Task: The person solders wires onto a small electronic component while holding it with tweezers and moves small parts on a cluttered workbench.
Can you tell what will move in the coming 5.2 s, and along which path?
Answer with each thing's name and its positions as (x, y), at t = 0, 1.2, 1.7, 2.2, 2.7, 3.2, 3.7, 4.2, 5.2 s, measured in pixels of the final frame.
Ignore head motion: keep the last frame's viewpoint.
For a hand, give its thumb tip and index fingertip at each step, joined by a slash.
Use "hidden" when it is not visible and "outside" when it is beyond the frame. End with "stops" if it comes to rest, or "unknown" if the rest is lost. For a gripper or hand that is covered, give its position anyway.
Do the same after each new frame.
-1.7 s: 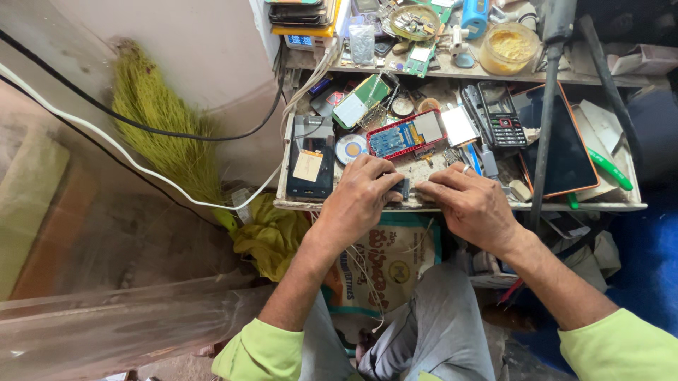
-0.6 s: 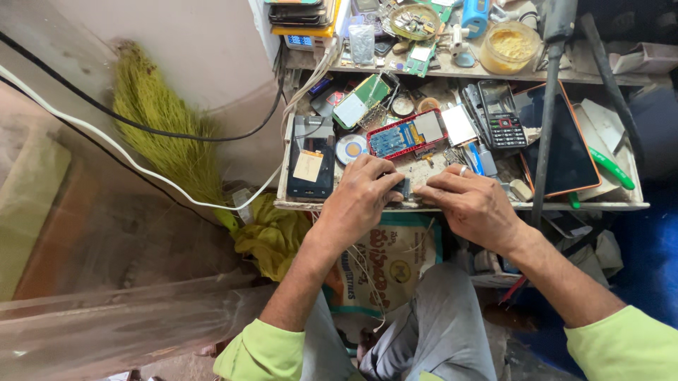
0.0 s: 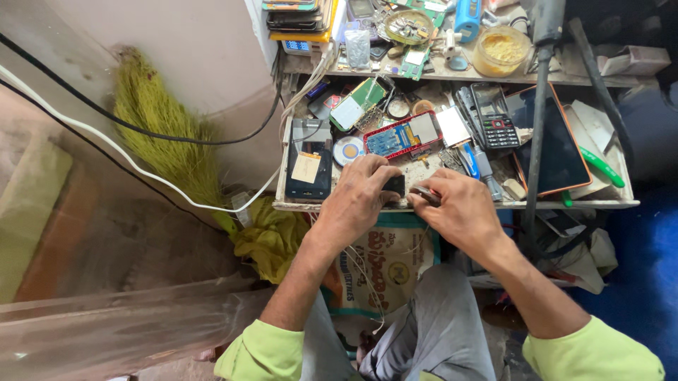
black phone battery: (393, 186) (391, 186) (406, 220) (414, 252) (421, 279) (427, 272) (422, 278) (428, 274) (397, 206)
metal tweezers: (427, 196) (448, 212) (459, 230) (461, 252) (454, 279) (466, 272) (465, 273) (470, 268) (441, 248)
left hand: (394, 195)/(397, 170) (392, 188)/(398, 165) (400, 219)/(392, 201) (406, 239)/(404, 227) (411, 277)/(408, 270) (380, 267)/(379, 262) (421, 275)/(412, 259) (405, 277)/(421, 257) (383, 221)/(391, 186)
right hand: (412, 199)/(414, 188) (426, 208)/(431, 203) (422, 225)/(416, 215) (423, 250)/(420, 242) (428, 285)/(430, 274) (438, 267)/(434, 262) (431, 274)/(425, 270) (438, 266)/(432, 263) (434, 232)/(424, 213)

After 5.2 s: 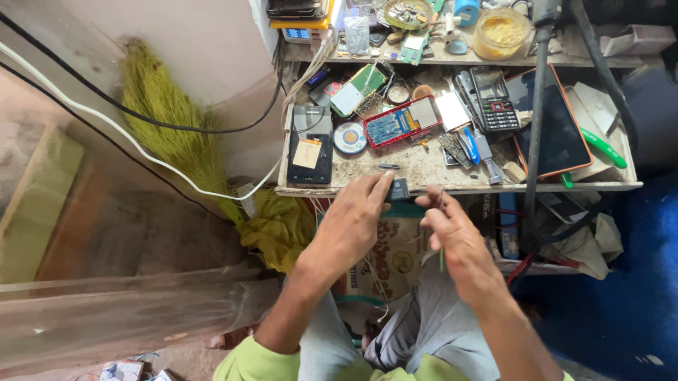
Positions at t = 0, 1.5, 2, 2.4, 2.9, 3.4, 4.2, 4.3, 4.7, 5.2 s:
black phone battery: (396, 189) (399, 188) (400, 187) (401, 187) (402, 187) (406, 213) (404, 226) (402, 227) (409, 233) (404, 229)
metal tweezers: (441, 231) (421, 186) (420, 192) (420, 193) (426, 193) (460, 219) (455, 239) stops
left hand: (382, 205)/(389, 170) (375, 209)/(393, 175) (374, 208)/(393, 174) (375, 207)/(394, 173) (375, 206)/(393, 174) (395, 223)/(398, 206) (401, 241)/(397, 211) (397, 237)/(395, 212) (392, 245)/(414, 219) (402, 238)/(398, 219)
right hand: (434, 215)/(424, 196) (422, 188)/(416, 179) (424, 197)/(419, 186) (423, 197)/(417, 185) (423, 199)/(423, 185) (420, 217)/(417, 210) (417, 236)/(415, 223) stops

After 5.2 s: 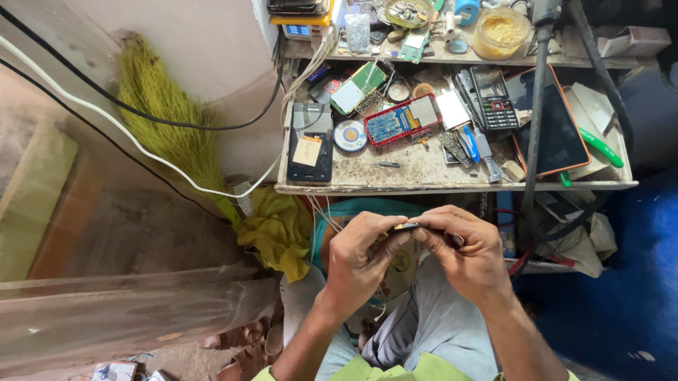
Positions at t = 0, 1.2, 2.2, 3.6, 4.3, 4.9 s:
black phone battery: (406, 228) (401, 202) stops
metal tweezers: (453, 240) (416, 197) stops
left hand: (404, 236)/(400, 217) (402, 206)/(398, 190) stops
right hand: (416, 235)/(413, 223) (419, 200)/(413, 177) (421, 207)/(411, 179) (420, 210)/(411, 181) stops

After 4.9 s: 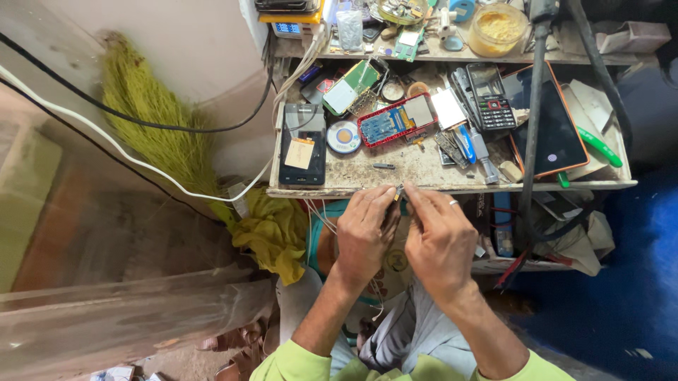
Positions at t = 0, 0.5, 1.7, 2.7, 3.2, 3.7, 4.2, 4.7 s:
right hand: (416, 214)/(406, 183) (416, 211)/(408, 179) (414, 213)/(406, 183) (419, 200)/(416, 179) (416, 205)/(406, 177) stops

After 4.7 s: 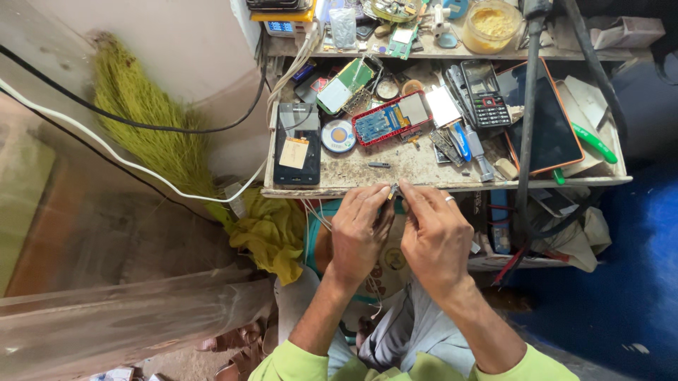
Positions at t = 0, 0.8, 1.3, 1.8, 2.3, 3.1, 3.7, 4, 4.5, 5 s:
black phone battery: (388, 201) (382, 210) (379, 211) (395, 213) (401, 230) (400, 232) (400, 198) (396, 175) stops
metal tweezers: (404, 201) (409, 219) (411, 235) (450, 224) (462, 240) (459, 238) (445, 230) (455, 154) (434, 162) (427, 165)
left hand: (390, 204)/(388, 188) (391, 208)/(388, 190) (392, 210)/(385, 188) (399, 222)/(398, 205) (402, 233)/(391, 200) (398, 231)/(390, 209) (396, 215)/(394, 180) (394, 185)/(394, 156) stops
right hand: (412, 210)/(402, 180) (405, 216)/(395, 184) (400, 226)/(389, 205) (412, 221)/(408, 198) (419, 230)/(425, 206) (415, 233)/(412, 210) (419, 207)/(419, 201) (454, 171)/(451, 147) (431, 177)/(426, 162) (430, 171)/(424, 158)

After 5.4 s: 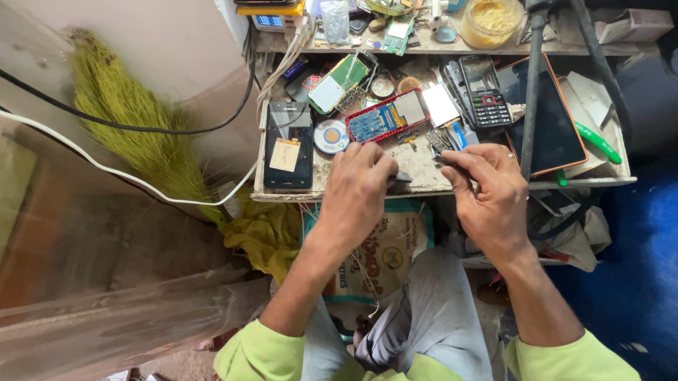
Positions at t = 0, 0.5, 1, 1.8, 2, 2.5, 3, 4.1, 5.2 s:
black phone battery: (398, 180) (395, 183) (401, 183) (331, 167) (344, 171) (369, 164) (375, 163) stops
metal tweezers: (445, 162) (446, 185) (436, 180) hidden hidden hidden hidden hidden hidden
small black plastic strip: (377, 162) (377, 162) (377, 162) (377, 162) (378, 155) (403, 150) (386, 156) (397, 145) (379, 157)
left hand: (385, 178)/(391, 169) (376, 210)/(389, 182) (397, 197)/(399, 170) (333, 171)/(321, 148) (353, 175)/(347, 160) (375, 173)/(371, 155) (380, 171)/(378, 155) stops
right hand: (444, 169)/(446, 153) (443, 189)/(445, 172) (436, 185)/(436, 169) (386, 162)/(387, 153) (386, 155)/(393, 151) (411, 160)/(408, 146) (395, 160)/(388, 148) (416, 137)/(408, 142) (392, 153)/(387, 146)

